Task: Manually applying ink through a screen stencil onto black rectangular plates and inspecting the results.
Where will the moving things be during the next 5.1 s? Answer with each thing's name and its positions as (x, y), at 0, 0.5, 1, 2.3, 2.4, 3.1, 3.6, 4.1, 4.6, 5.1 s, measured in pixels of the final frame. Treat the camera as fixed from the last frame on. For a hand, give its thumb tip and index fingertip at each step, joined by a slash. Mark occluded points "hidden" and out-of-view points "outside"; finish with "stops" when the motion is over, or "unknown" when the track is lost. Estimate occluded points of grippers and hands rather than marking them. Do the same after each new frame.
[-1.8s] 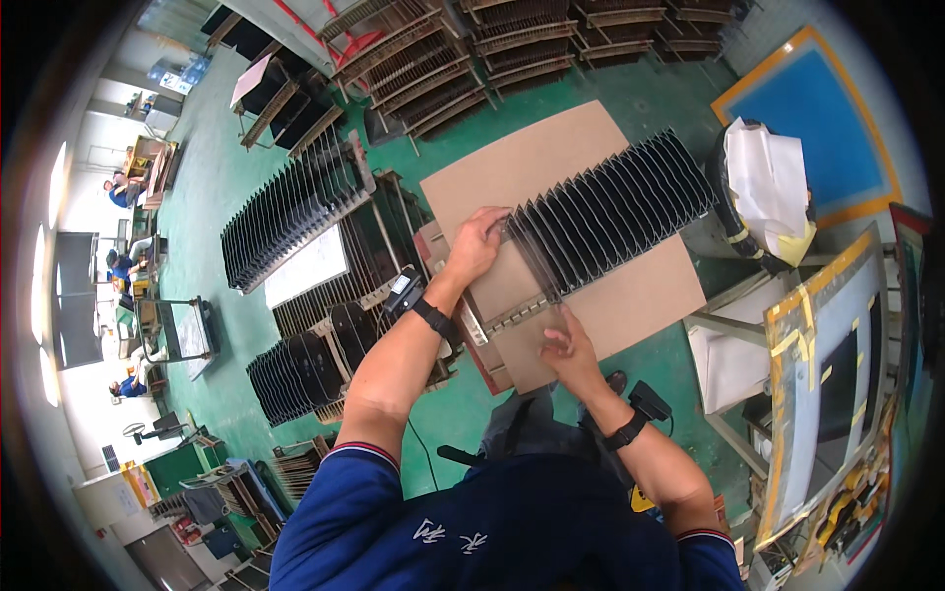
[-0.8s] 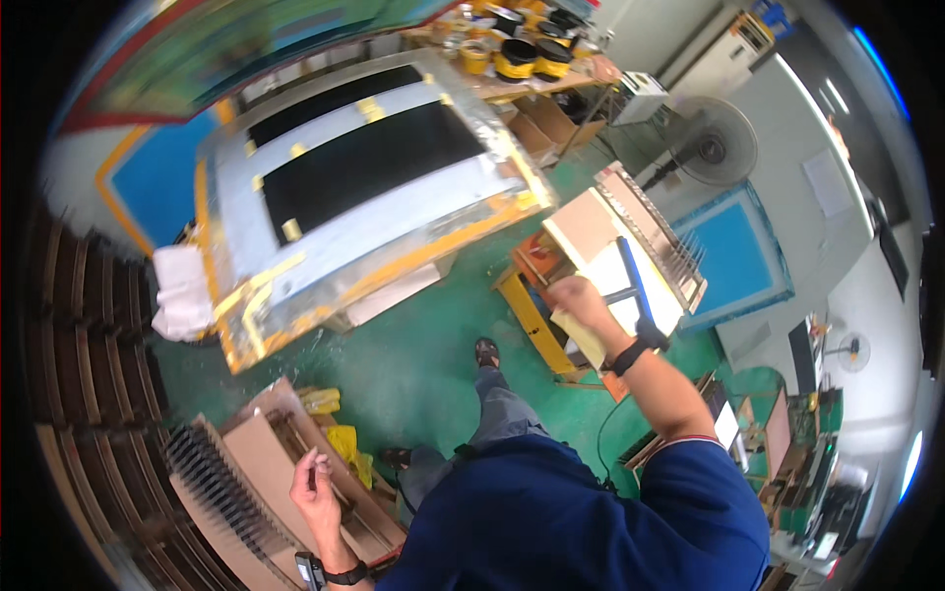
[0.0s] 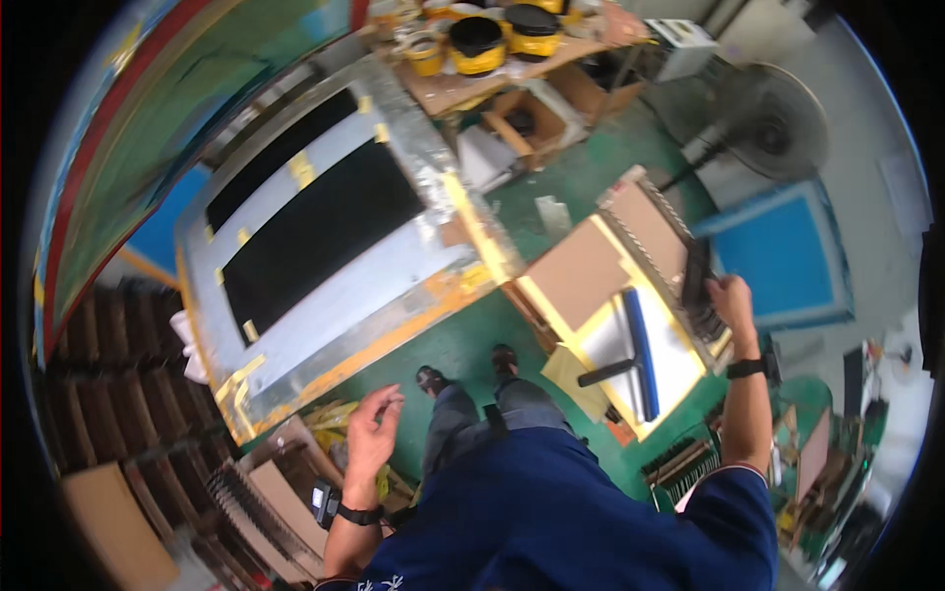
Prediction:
black rectangular plate with printed markings: (697, 275) (369, 335) (249, 334) (232, 312) (235, 308) (248, 280) (268, 235) (268, 202) stops
left hand: (397, 404)/(398, 388) (337, 335)/(349, 336) (244, 352)/(254, 346) (232, 336)/(238, 331) (236, 332)/(242, 328) (245, 305)/(252, 303) (257, 270)/(264, 267) (249, 249)/(240, 232) (261, 247)/(257, 237) (262, 244)/(257, 238)
right hand: (707, 285)/(718, 291) (408, 321)/(415, 314) (309, 342)/(243, 283) (283, 307)/(228, 259) (282, 304)/(229, 256) (291, 274)/(249, 223) (302, 230)/(274, 194) (303, 197)/(290, 170) (287, 180)/(282, 164) (311, 194)/(294, 182)

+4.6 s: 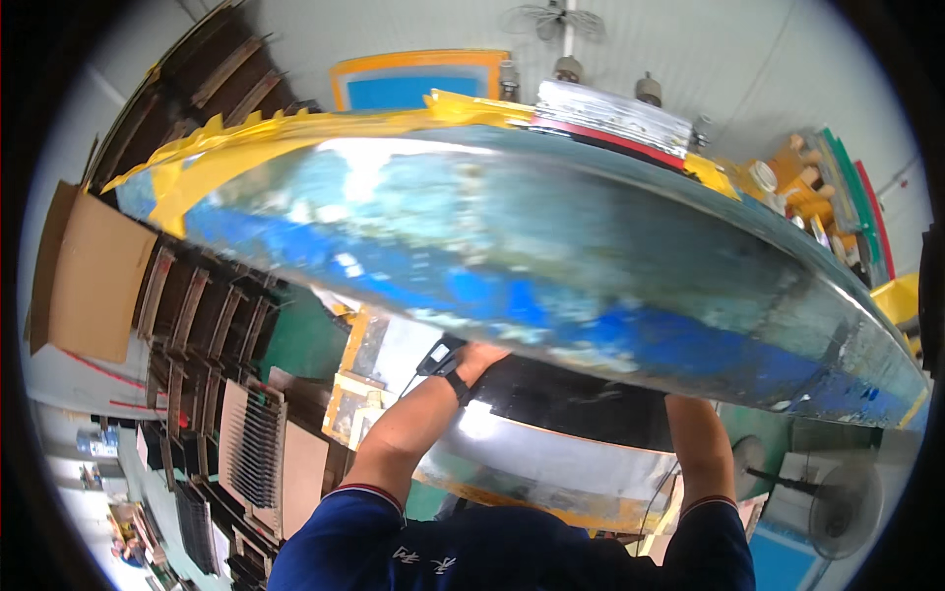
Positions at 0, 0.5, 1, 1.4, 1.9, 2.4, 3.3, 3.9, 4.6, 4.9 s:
white paper sheet: hidden hidden hidden hidden (524, 388) (530, 362) (452, 461) (407, 562) (528, 476) (580, 349)
left hand: (524, 315)/(526, 298) (529, 316)/(527, 301) (457, 386)/(455, 362) (411, 474)/(408, 458) (431, 501)/(434, 493) (461, 481)/(462, 472) (449, 484)/(439, 465) (344, 495)/(352, 481) (389, 434)/(385, 424) (425, 368)/(445, 359)
right hand: (616, 310)/(623, 286) (610, 329)/(611, 306) (616, 376)/(623, 355) (489, 521)/(487, 498) (525, 417)/(538, 403) (513, 379)/(508, 370) (460, 473)/(458, 471) (529, 557)/(539, 547) (691, 494)/(690, 476) (670, 433)/(663, 412)

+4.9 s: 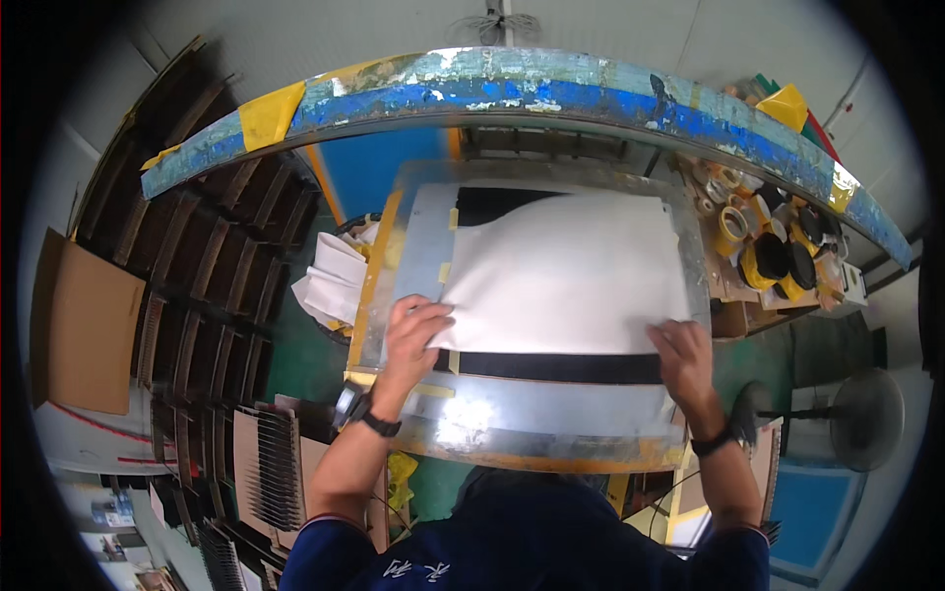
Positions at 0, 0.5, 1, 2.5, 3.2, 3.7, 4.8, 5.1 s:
hinged screen stencil frame with yellow tape: (539, 100) (539, 100) (601, 125) (517, 282) (528, 277) stops
metal-handled squeegee: hidden hidden hidden (546, 213) (549, 311) (541, 319) (554, 210) (559, 163)
left hand: (430, 335)/(448, 318) (455, 324)/(473, 306) (435, 342)/(450, 315) (439, 418)/(446, 434) (458, 381)/(455, 366) (473, 305)/(490, 295) (493, 201)/(509, 188) (441, 261)/(446, 225)
right hand: (666, 350)/(653, 329) (634, 347)/(622, 325) (856, 256)/(865, 205) (602, 220)/(590, 205) (597, 321)/(587, 308) (587, 331)/(579, 313) (594, 214)/(589, 212) (602, 172)/(594, 164)

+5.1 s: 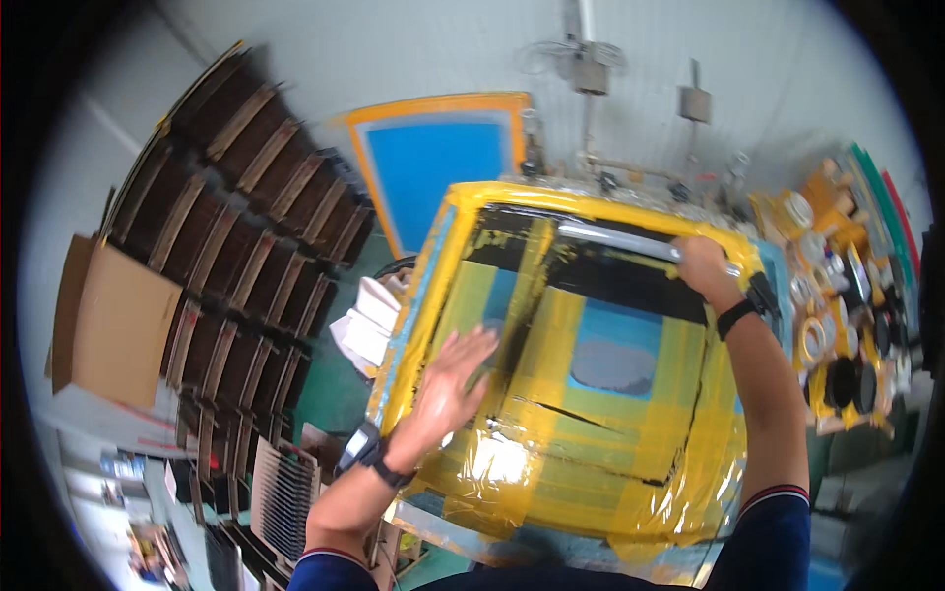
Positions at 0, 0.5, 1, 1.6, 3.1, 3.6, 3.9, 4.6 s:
white paper sheet: hidden hidden hidden (587, 412) (526, 461) (556, 520) (428, 365) (412, 328)
hinged screen stencil frame with yellow tape: (576, 362) (565, 369) (557, 390) (529, 220) (598, 208) stops
left hand: (484, 379)/(495, 341) (435, 516)/(440, 504) (422, 500)/(424, 491) (490, 465)/(493, 444) (479, 557)/(492, 547) (503, 546)/(511, 540) (352, 397)/(355, 392) (414, 365)/(409, 355)
right hand: (686, 264)/(679, 253) (697, 288)/(694, 258) (603, 536)/(605, 516) unknown

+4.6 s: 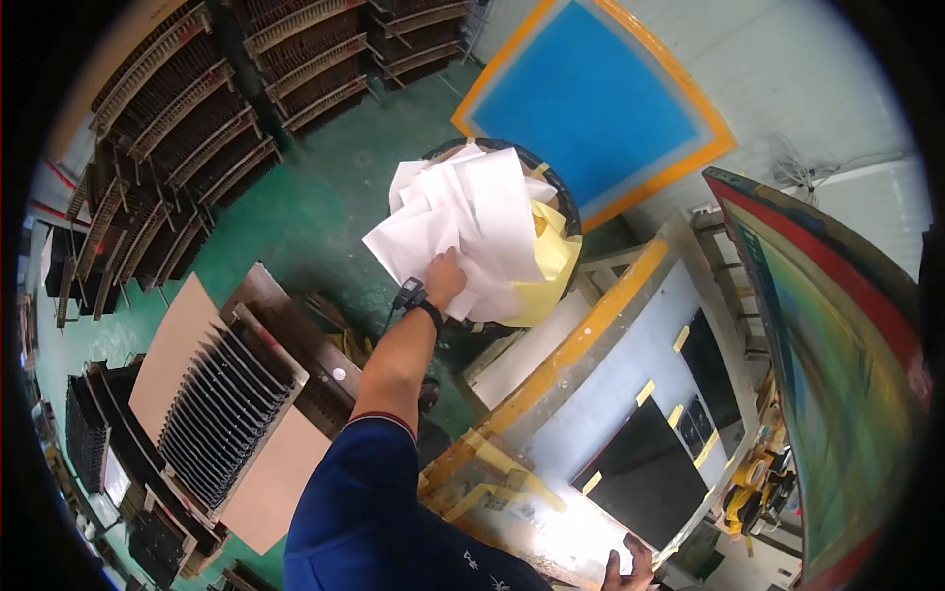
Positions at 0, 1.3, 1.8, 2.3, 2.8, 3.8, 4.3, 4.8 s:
left hand: (456, 270)/(452, 252) (619, 414)/(633, 389) outside outside outside outside outside outside
right hand: (617, 553)/(628, 541) outside outside outside outside outside outside outside

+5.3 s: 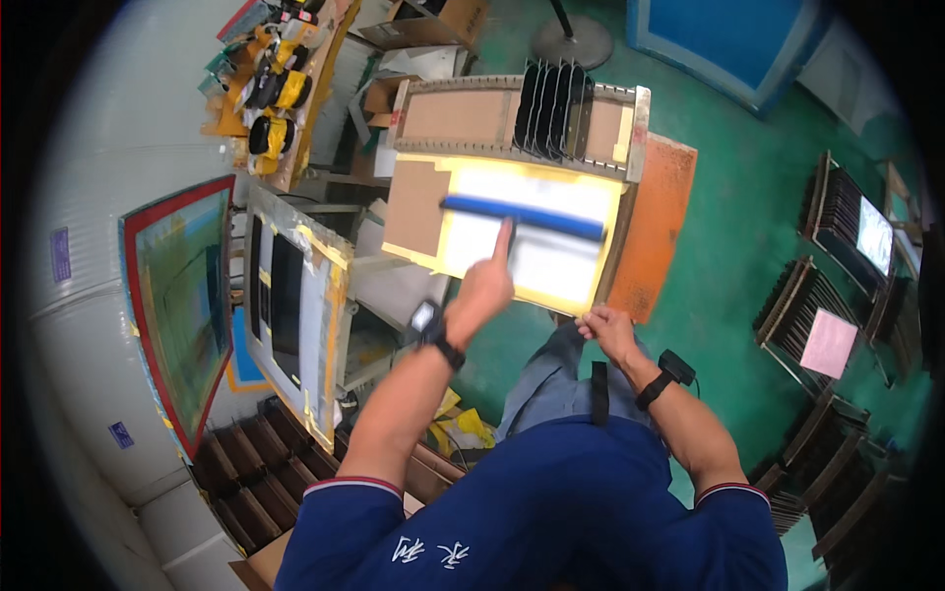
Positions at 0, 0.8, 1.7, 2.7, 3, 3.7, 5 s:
blue roller with black handle: (521, 217) (306, 359) (253, 318) (251, 307) (257, 319) (357, 302) hidden
left hand: (497, 276)/(501, 222) (341, 395)/(316, 374) (262, 329)/(261, 317) (261, 322)/(256, 310) (277, 334)/(266, 327) (371, 351)/(355, 323) (301, 375)/(288, 367)
right hand: (585, 315)/(579, 317) (624, 307)/(630, 317) (441, 300)/(454, 302) (413, 293)/(432, 304) (411, 299)/(432, 310) (493, 374)/(510, 383) (311, 323)/(314, 312)

